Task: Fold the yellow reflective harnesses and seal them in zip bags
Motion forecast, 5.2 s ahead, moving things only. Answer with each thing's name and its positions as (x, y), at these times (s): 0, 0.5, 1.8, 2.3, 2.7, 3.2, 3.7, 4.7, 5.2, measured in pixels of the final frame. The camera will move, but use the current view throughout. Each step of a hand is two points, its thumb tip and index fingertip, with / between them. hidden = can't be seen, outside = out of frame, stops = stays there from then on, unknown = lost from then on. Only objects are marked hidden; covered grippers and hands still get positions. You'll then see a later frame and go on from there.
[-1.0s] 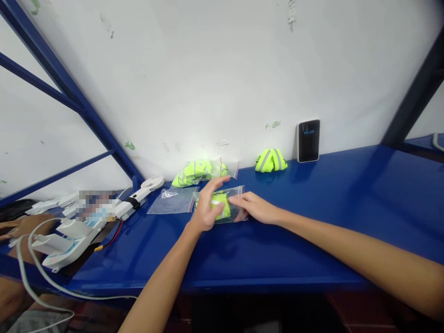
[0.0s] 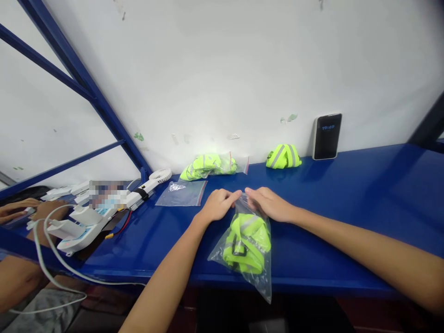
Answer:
clear zip bag: (244, 244) (247, 236) (247, 236) stops
yellow reflective harness: (246, 243) (247, 235) stops
left hand: (238, 191)/(233, 208) (241, 193)/(242, 199) (248, 196)/(246, 199) (247, 195)/(246, 200) (247, 194)/(246, 200) (246, 195)/(246, 196) (248, 196)/(246, 196) (247, 195)/(245, 198) (244, 193)/(240, 198)
right hand: (245, 191)/(255, 213) (248, 197)/(248, 199) (249, 198)/(246, 202) (250, 197)/(246, 201) (249, 197)/(248, 201) (249, 198)/(246, 200) (249, 197)/(248, 201) (251, 198)/(252, 203) (270, 208)/(276, 212)

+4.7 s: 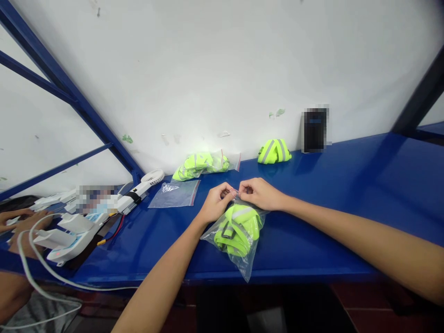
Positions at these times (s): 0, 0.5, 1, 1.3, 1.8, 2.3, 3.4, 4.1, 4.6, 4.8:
clear zip bag: (237, 232) (237, 230) (234, 228) (207, 182) (212, 156) stops
yellow reflective harness: (237, 230) (236, 231) (234, 229) (211, 190) (210, 154) stops
yellow reflective harness: (274, 152) (274, 152) (274, 152) (274, 152) (274, 152) (266, 159) (244, 197) (240, 222) (241, 230) (242, 228)
right hand: (241, 196)/(242, 200) (260, 204)/(265, 208) (262, 209)/(271, 220) (240, 154)/(240, 158) (225, 154)/(222, 159) (271, 152)/(272, 150) (257, 204)/(237, 181) (243, 178)/(239, 174) (245, 195)/(231, 182) (246, 176)/(243, 167)

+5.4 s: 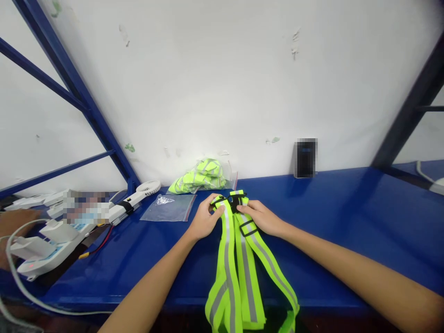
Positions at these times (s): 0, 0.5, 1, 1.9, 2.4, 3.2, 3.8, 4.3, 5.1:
left hand: (226, 206)/(225, 201) (227, 210)/(225, 193) (227, 204)/(224, 192) (233, 216)/(229, 196) (233, 208)/(232, 204) (234, 211)/(232, 202) (231, 211)/(234, 202) (229, 204)/(231, 205) (237, 210)/(238, 203)
right hand: (237, 206)/(241, 216) (244, 194)/(236, 202) (237, 217)/(230, 205) (238, 211)/(234, 204) (244, 215)/(239, 183) (240, 216)/(235, 191) (237, 215)/(234, 192) (237, 209)/(237, 188) (242, 207)/(238, 191)

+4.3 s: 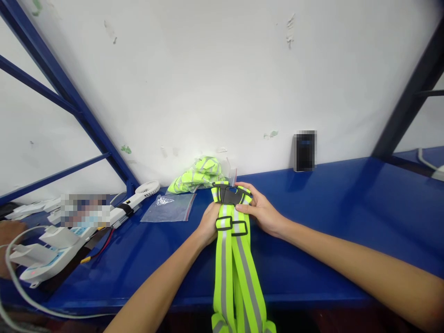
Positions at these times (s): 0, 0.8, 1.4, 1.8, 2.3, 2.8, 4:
yellow reflective harness: (234, 248) (241, 252) (243, 251) (243, 253) (237, 254) (235, 249) (239, 244)
left hand: (228, 202)/(231, 202) (237, 208)/(238, 201) (238, 210)/(237, 202) (243, 216)/(241, 201) (238, 218)/(232, 193) (237, 216)/(224, 186) (237, 213)/(238, 204)
right hand: (236, 207)/(235, 185) (242, 205)/(237, 189) (243, 201)/(240, 193) (243, 201)/(235, 196) (239, 220)/(230, 209) (237, 214)/(230, 192) (244, 203)/(237, 196)

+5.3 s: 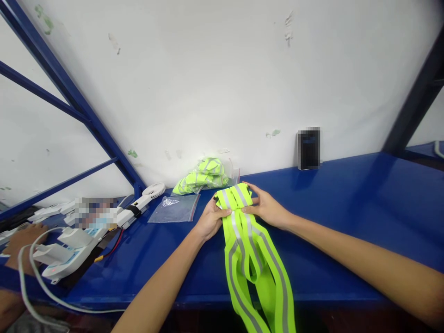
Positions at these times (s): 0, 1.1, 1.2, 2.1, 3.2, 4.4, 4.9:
yellow reflective harness: (246, 240) (239, 245) (237, 243) (239, 241) (237, 237) (238, 223) (234, 226)
left hand: (234, 211)/(229, 195) (230, 207)/(229, 197) (226, 203)/(222, 186) (241, 216)/(240, 204) (230, 201)/(234, 198) (229, 201)/(224, 199) (233, 206)/(229, 206)
right hand: (241, 210)/(241, 184) (241, 209)/(236, 202) (242, 208)/(237, 199) (244, 211)/(239, 194) (239, 217)/(237, 200) (246, 194)/(254, 187) (243, 205)/(240, 182)

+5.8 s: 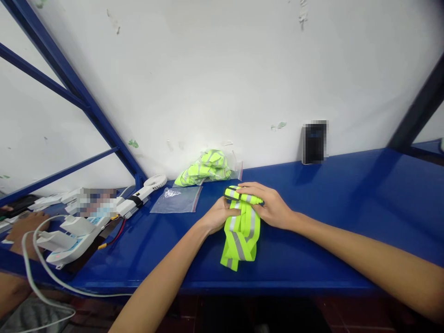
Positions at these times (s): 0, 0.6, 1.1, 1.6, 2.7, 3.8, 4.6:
yellow reflective harness: (241, 222) (241, 215) (242, 203) (242, 206) (234, 204) (248, 196) (243, 199)
left hand: (247, 213)/(246, 197) (236, 192)/(228, 182) (234, 198)/(239, 187) (238, 203)/(239, 189) (236, 206)/(232, 191) (247, 201)/(244, 193) (242, 195)/(237, 194)
right hand: (254, 203)/(236, 192) (249, 209)/(236, 188) (248, 198)/(241, 183) (244, 209)/(245, 172) (241, 211)/(231, 197) (251, 189)/(243, 181) (244, 192)/(243, 191)

